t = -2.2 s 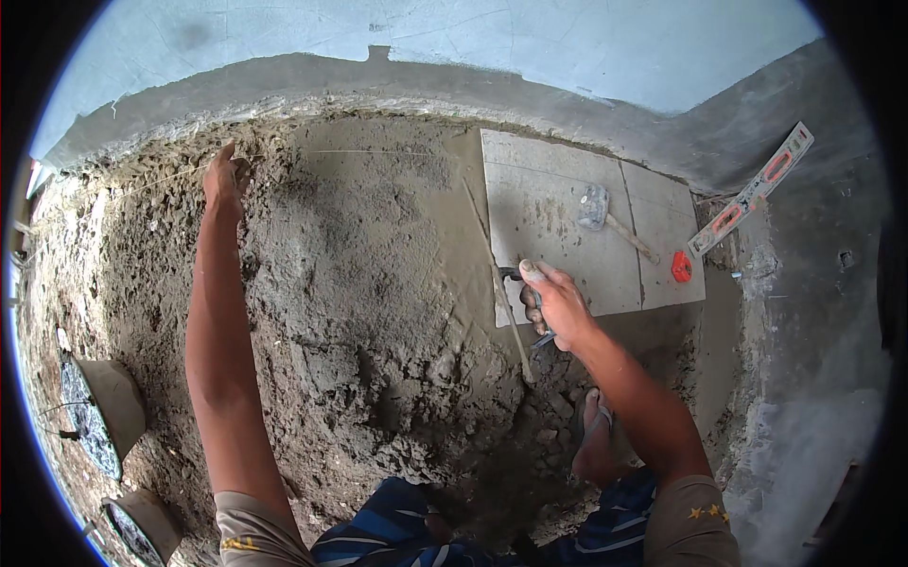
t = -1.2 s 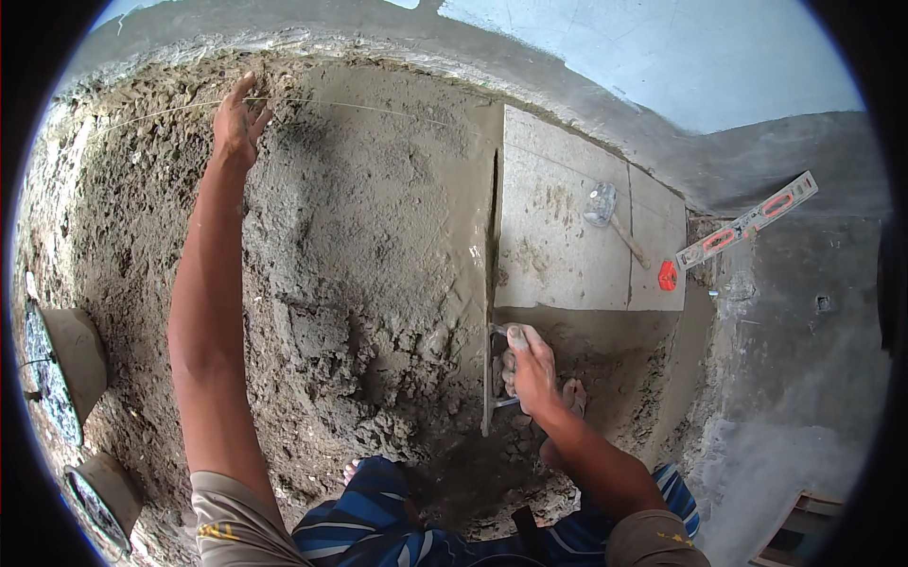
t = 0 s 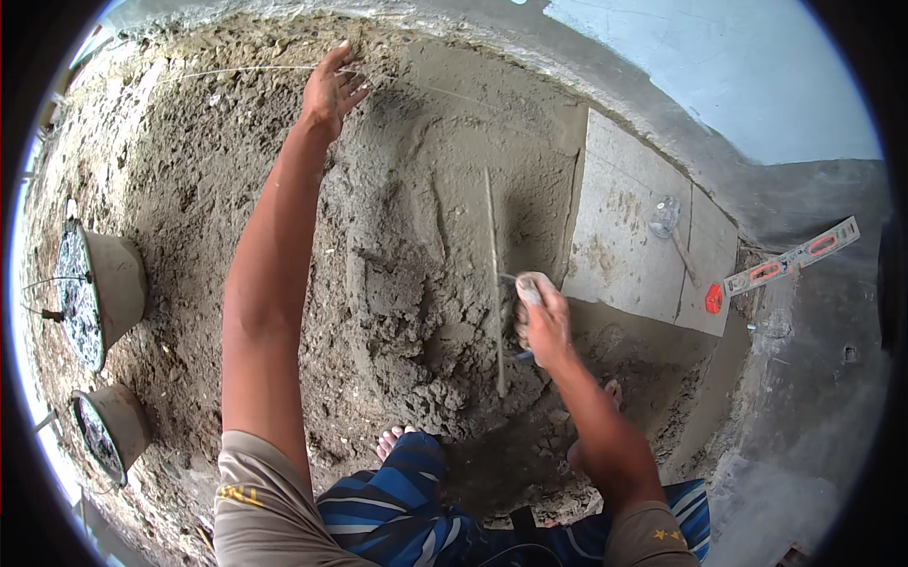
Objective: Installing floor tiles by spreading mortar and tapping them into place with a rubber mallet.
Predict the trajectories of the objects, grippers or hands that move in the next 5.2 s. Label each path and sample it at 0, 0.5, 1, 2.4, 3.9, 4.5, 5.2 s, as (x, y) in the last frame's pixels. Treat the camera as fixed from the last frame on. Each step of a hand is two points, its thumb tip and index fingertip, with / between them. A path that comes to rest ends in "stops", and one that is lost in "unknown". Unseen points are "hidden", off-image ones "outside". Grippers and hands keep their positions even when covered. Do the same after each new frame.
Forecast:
rectangular steel trowel with dark handle: (501, 291) (529, 407) (394, 354) (551, 431) (490, 229) (482, 34) (459, 86)
thin white guide string: (355, 74) (312, 79) stops
left hand: (346, 45)/(347, 57) (266, 133)/(271, 135) (229, 143)/(246, 149) (216, 223)/(221, 219) (272, 281)/(265, 267) (265, 300)/(251, 283) (267, 320)/(245, 297)
right hand: (521, 284)/(513, 295) (535, 428)/(552, 416) (380, 332)/(399, 324) (571, 444)/(578, 428) (477, 237)/(484, 209) (478, 36)/(501, 31) (462, 86)/(480, 76)

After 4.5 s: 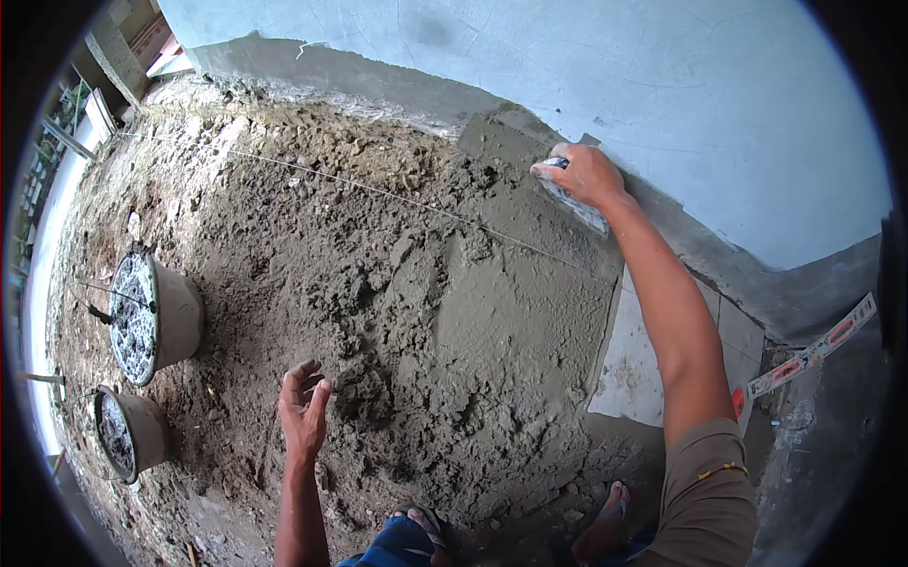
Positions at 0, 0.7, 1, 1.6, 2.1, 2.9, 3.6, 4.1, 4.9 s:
rectangular steel trowel with dark handle: (539, 167) (517, 218) (523, 503) (556, 462) (518, 447) (486, 234) (512, 218) (512, 233) (513, 218)
thin white guide string: (404, 201) (404, 201) (404, 201) (404, 201) (404, 201) (392, 197) (388, 204) (375, 200) (375, 200)
left hand: (325, 382)/(312, 362) (324, 399)/(306, 374) (328, 398)/(308, 375) (379, 391)/(360, 357) (352, 393)/(335, 360) (401, 202)/(396, 196) (398, 203)/(394, 202) (363, 225)/(360, 222) (340, 268)/(342, 262)
right hand: (536, 170)/(555, 163) (520, 219)/(535, 209) (536, 508)/(540, 489) (558, 469)/(570, 458) (516, 462)/(532, 449) (502, 209)/(479, 215) (511, 207)/(520, 201) (519, 234)/(528, 223) (515, 221)/(529, 210)

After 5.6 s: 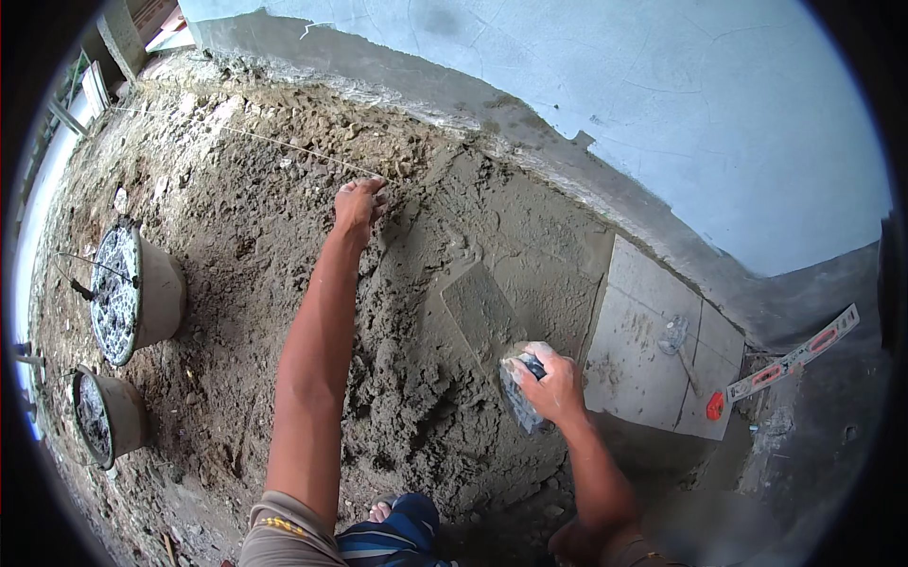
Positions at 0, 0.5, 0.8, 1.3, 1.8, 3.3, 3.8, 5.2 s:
rectangular steel trowel with dark handle: (501, 347) (523, 354) (525, 331) (481, 260) (462, 229) (442, 344) (477, 436) (447, 309)
left hand: (377, 175)/(375, 179) (392, 165)/(387, 165) (367, 205)/(342, 192) (277, 252)/(252, 245) stops
right hand: (513, 364)/(524, 350) (529, 365)/(539, 353) (533, 336)/(537, 321) (486, 250)/(493, 240) (464, 216)/(470, 220) (446, 367)/(448, 347) (492, 453)/(499, 437) (453, 314)/(465, 302)

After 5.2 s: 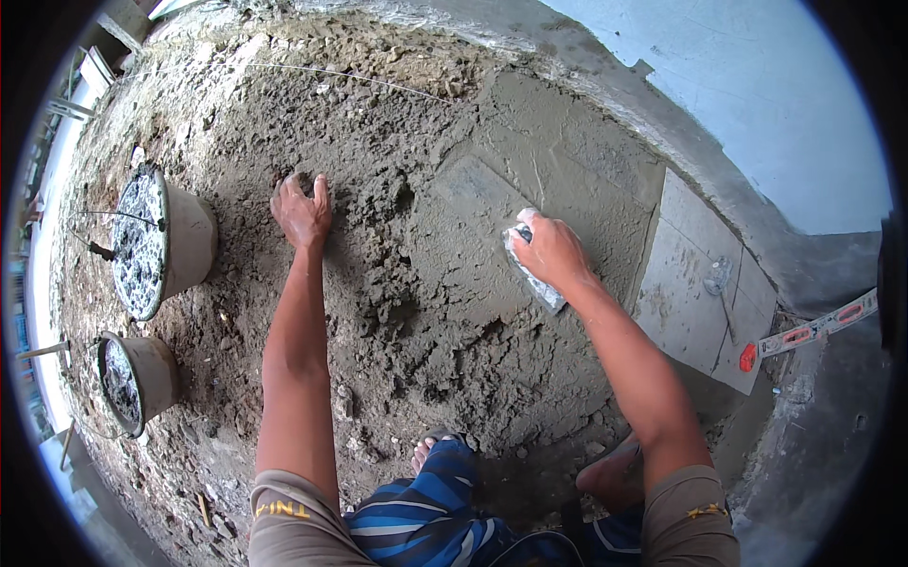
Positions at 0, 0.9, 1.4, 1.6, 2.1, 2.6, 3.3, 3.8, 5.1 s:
rectangular steel trowel with dark handle: (504, 230) (470, 302) (517, 226) (540, 196) (517, 195) (573, 243) (490, 142) (608, 203) (666, 239)
right hand: (511, 234)/(522, 223) (476, 287)/(466, 294) (526, 242)/(537, 231) (544, 200)/(556, 191) (522, 203)/(533, 193) (581, 245)/(591, 236) (483, 133)/(483, 117) (605, 194)/(607, 185) (681, 215)/(678, 232)

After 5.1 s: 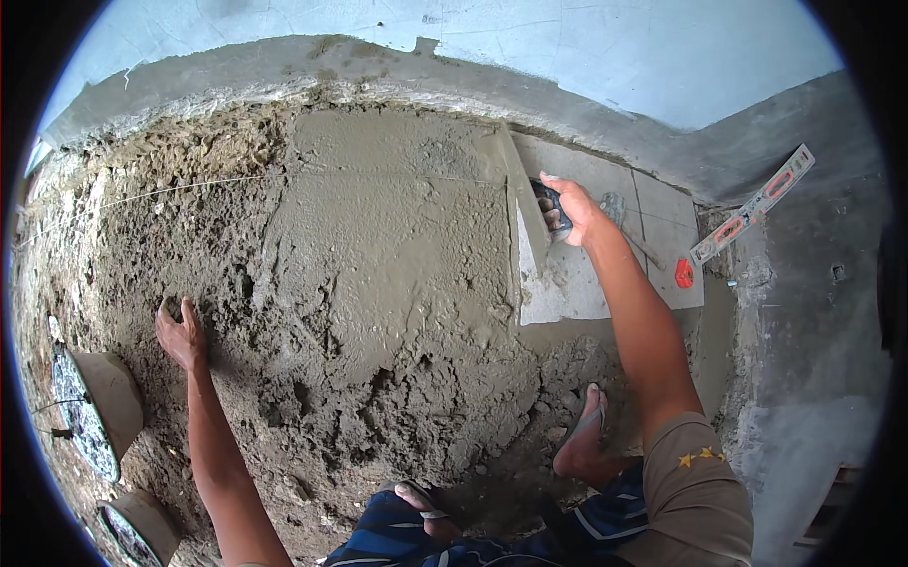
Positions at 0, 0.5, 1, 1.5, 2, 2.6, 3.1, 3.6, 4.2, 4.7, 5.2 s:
rectangular steel trowel with dark handle: (533, 206) (528, 191) (540, 235) (516, 209) (518, 214) (319, 216) (349, 175) (338, 263) (346, 304) (526, 406) (580, 424)
left hand: (184, 298)/(163, 300) (184, 298)/(163, 301) (184, 297)/(164, 301) (187, 297)/(167, 299) (187, 297)/(167, 300) (189, 296)/(169, 299) (191, 297)/(172, 298) (190, 296)/(172, 298) (187, 296)/(167, 299) (186, 295)/(164, 296) (228, 434)/(210, 425)
right hand: (540, 174)/(544, 192) (539, 163)/(538, 180) (550, 210)/(560, 239) (527, 188)/(527, 207) (530, 190)/(528, 208) (326, 191)/(332, 210) (351, 169)/(360, 159) (353, 276)/(369, 257) (350, 332)/(363, 315) (547, 423)/(560, 400) (590, 439)/(601, 426)

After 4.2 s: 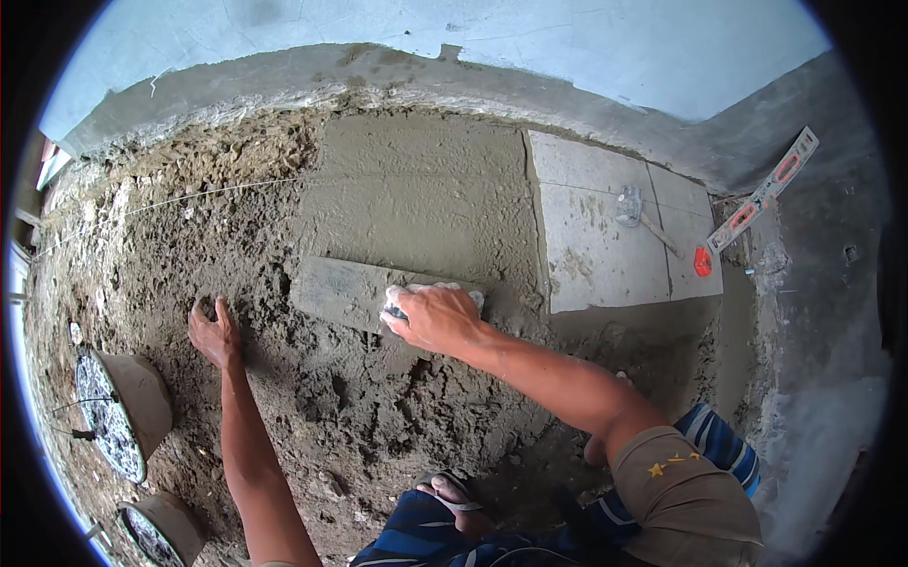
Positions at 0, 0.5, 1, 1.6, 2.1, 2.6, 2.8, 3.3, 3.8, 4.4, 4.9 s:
rectangular steel trowel with dark handle: (383, 298) (559, 392) (609, 412) (571, 406) (508, 382) (571, 408) (499, 401) (460, 373) (285, 197) (330, 159) (397, 181)
thin white guide string: (305, 177) (305, 177) (305, 177) (305, 177) (305, 177) (305, 177) (305, 177) (305, 177) (256, 199) (254, 218) (257, 218)
left hand: (219, 298)/(198, 302) (218, 297)/(195, 299) (262, 432)/(243, 424) (311, 413)/(291, 407) (264, 367)/(249, 364) (274, 411)/(260, 403) (274, 404)/(260, 396) (236, 324)/(215, 317) (244, 189)/(248, 191) (253, 214)/(251, 214) (251, 213)/(253, 209)
right hand: (388, 324)/(400, 308) (580, 406)/(591, 385) (620, 426)/(630, 414) (568, 419)/(576, 409) (512, 393)/(521, 380) (573, 421)/(585, 411) (498, 405)/(506, 389) (461, 369)/(460, 341) (301, 141)/(294, 159) (338, 153)/(352, 139) (398, 164)/(404, 154)

